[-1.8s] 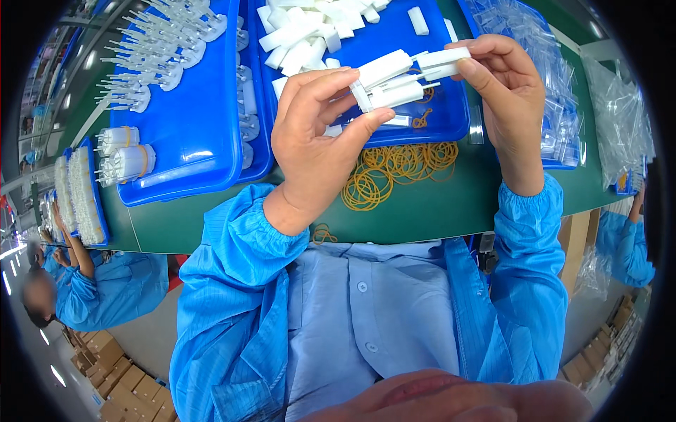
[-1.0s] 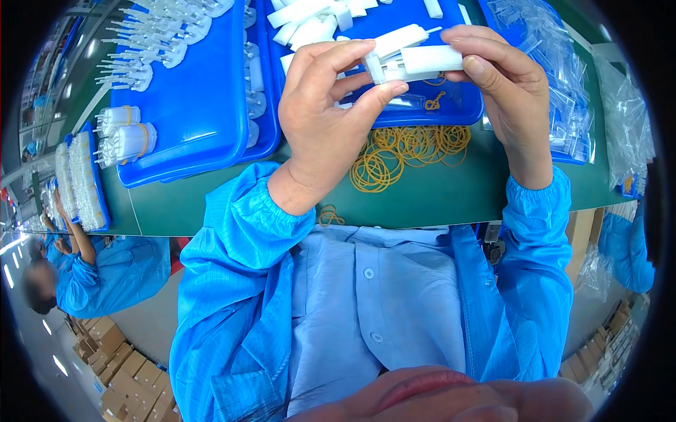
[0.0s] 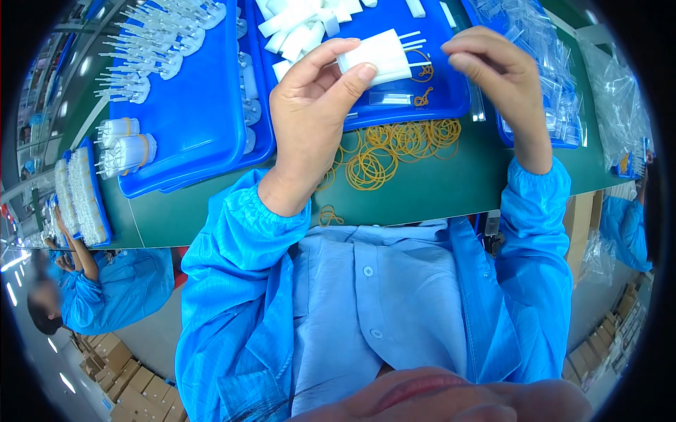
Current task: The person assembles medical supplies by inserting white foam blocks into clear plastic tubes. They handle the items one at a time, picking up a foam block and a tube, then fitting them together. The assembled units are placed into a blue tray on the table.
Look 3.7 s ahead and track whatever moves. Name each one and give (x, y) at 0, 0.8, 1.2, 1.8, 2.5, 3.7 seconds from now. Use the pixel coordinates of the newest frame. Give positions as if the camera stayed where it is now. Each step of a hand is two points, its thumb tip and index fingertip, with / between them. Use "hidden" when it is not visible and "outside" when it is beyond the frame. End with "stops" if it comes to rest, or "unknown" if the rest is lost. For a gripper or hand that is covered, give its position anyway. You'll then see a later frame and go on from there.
pronged plastic holder with white foam: (376, 59) (383, 60) (389, 62) (366, 51) (365, 56) (337, 50)
white foam block: (380, 68) (388, 68) (400, 73) (482, 22) hidden hidden
left hand: (369, 70)/(357, 41) (379, 86)/(368, 51) (386, 92)/(381, 57) (370, 77)/(350, 42) (365, 85)/(353, 60) (338, 75)/(319, 49)
right hand: (457, 60)/(450, 47) (432, 68)/(430, 42) (424, 77)/(424, 58) (501, 30)/(492, 24) unknown

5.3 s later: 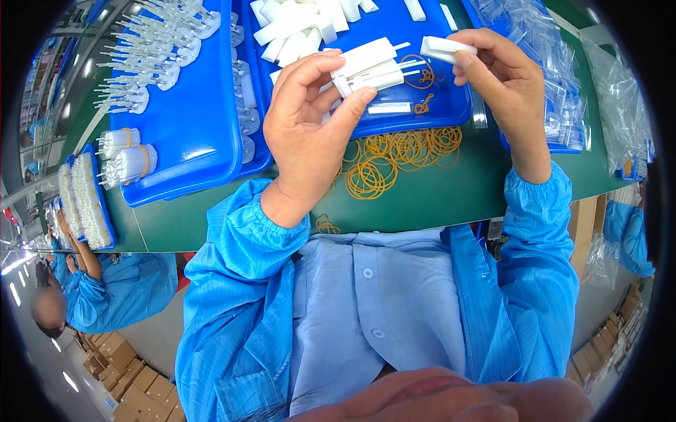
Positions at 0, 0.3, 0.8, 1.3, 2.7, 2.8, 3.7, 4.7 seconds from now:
pronged plastic holder with white foam: (369, 68) (365, 72) (371, 73) (370, 70) (365, 58) (364, 59) (384, 68) (384, 69)
white foam block: (448, 50) (532, 39) hidden hidden hidden hidden hidden hidden
white foam block: hidden hidden hidden hidden (464, 59) (461, 56) (439, 62) (443, 59)
left hand: (368, 96)/(341, 60) (357, 99)/(339, 69) (367, 98)/(348, 71) (371, 98)/(348, 67) (366, 82)/(344, 53) (366, 83)/(344, 53) (378, 99)/(354, 59) (372, 94)/(358, 55)
right hand: (459, 58)/(448, 41) (542, 40)/(541, 33) unknown

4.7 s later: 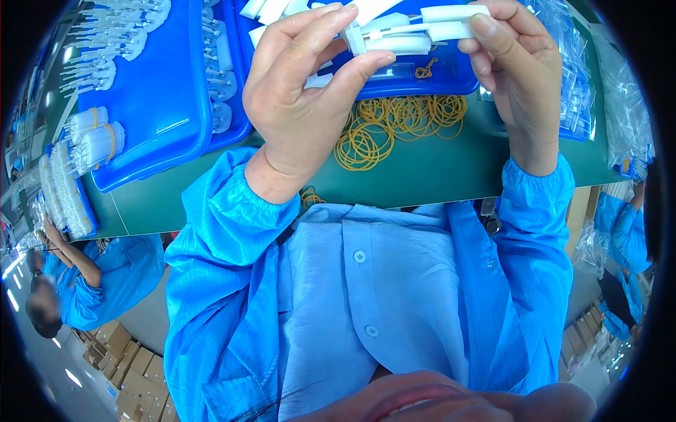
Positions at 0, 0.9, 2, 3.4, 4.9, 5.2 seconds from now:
pronged plastic holder with white foam: (384, 26) (393, 31) (393, 36) (386, 36) (362, 23) (371, 23)
white foam block: (455, 22) (419, 41) (399, 47) hidden hidden hidden
clear folded plastic sleeve: hidden hidden hidden (464, 20) (468, 6) (471, 12)
left hand: (369, 54)/(354, 9) (385, 61)/(367, 10) (377, 49)/(373, 11) (376, 68)/(360, 22) (352, 53)/(323, 8) (361, 57)/(335, 10)
right hand: (480, 18)/(476, 12) (453, 43)/(448, 25) (436, 62)/(437, 16) (502, 29)/(480, 5) (496, 21)/outside (504, 27)/outside

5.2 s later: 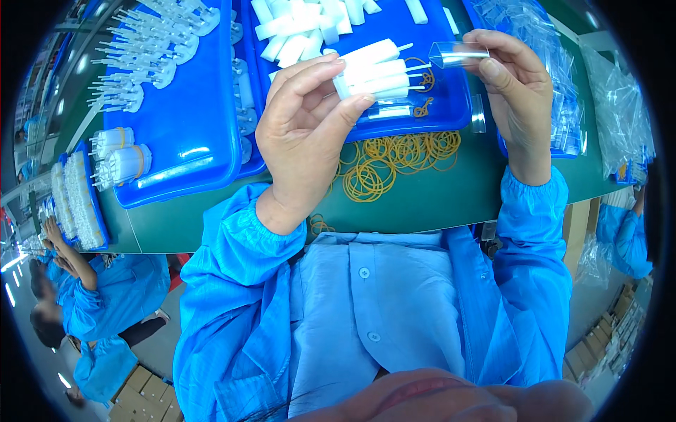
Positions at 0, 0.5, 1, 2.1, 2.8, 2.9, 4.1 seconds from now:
pronged plastic holder with white foam: (373, 73) (376, 76) (374, 74) (362, 80) (379, 86) (380, 86) (391, 84)
clear folded plastic sleeve: (458, 54) (431, 71) (435, 67) (423, 82) (422, 69) (421, 69) (409, 51)
left hand: (365, 103)/(343, 62) (368, 104)/(350, 64) (370, 102)/(351, 63) (373, 97)/(366, 80) (382, 104)/(350, 89) (381, 103)/(350, 89) (360, 101)/(369, 86)
right hand: (487, 64)/(476, 36) (465, 80)/(459, 52) (457, 81)/(450, 46) (448, 89)/(436, 66) (456, 72)/(451, 55) (455, 71)/(450, 56) (392, 119)/(426, 27)

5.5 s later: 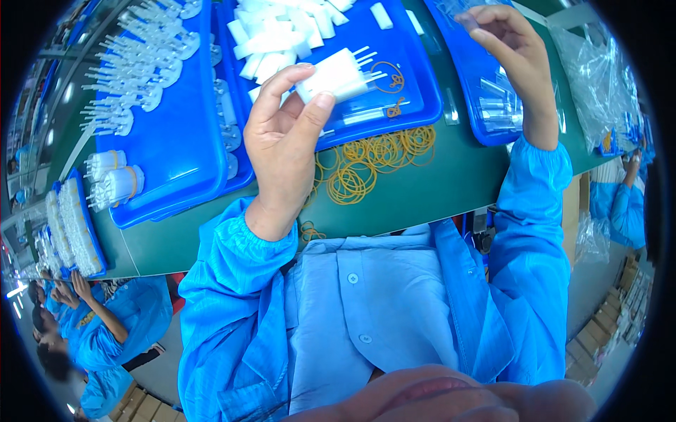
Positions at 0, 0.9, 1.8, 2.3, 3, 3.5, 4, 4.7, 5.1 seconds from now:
pronged plastic holder with white foam: (334, 78) (337, 81) (338, 85) (331, 92) (334, 95) (352, 94) (355, 97) stops
clear folded plastic sleeve: (468, 21) (416, 59) (396, 70) (384, 84) (385, 79) (389, 67) (381, 69) (363, 63) (365, 82)
left hand: (328, 102)/(310, 70) (336, 110)/(321, 80) (344, 108)/(327, 75) (349, 106)/(343, 91) (345, 104)/(323, 86) (357, 112)/(332, 97) (358, 113)/(342, 106) (333, 113)/(341, 100) (334, 111)/(338, 98)
right hand: (474, 37)/(478, 24) (444, 58)/(428, 35) (416, 78)/(409, 51) (413, 91)/(406, 66) (415, 77)/(402, 52) (417, 63)/(415, 44) (406, 67)/(402, 46) (357, 123)/(372, 41) (358, 120)/(366, 70)

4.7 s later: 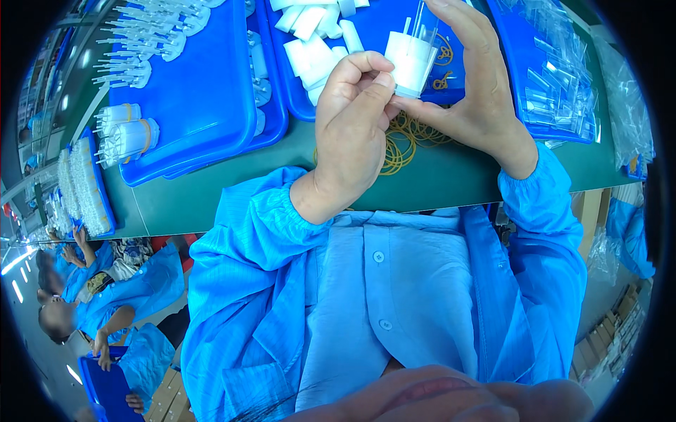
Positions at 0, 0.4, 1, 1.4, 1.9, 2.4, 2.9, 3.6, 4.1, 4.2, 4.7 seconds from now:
pronged plastic holder with white foam: (408, 63) (409, 61) (377, 45) (381, 49) (372, 42) (382, 47) (389, 50) (391, 50) (393, 52) (394, 53) (386, 58)
clear folded plastic sleeve: (423, 23) (422, 44) hidden hidden hidden hidden hidden hidden hidden hidden hidden
clear folded plastic sleeve: hidden hidden hidden hidden (469, 10) (461, 27) (448, 38) (449, 41) (453, 45) (451, 46) (444, 51)
left hand: (382, 72)/(390, 61) (383, 71)/(387, 58) (375, 60)/(350, 34) (375, 62)/(360, 34) (384, 66)/(366, 31) (390, 75)/(371, 32) (396, 78)/(382, 34) (399, 77)/(386, 29) (399, 71)/(398, 43) (401, 73)/(400, 45) (407, 72)/(398, 55)
right hand: (406, 88)/(438, 0) (408, 84)/(428, 30) (553, 41)/(547, 36) (551, 53)/(547, 44) (501, 19)/(480, 0) (499, 28)/(475, 6) (486, 30)/(460, 15) (478, 41)/(456, 26) (476, 48)/(458, 24) (475, 49)/(456, 26) (471, 51)/(451, 29)

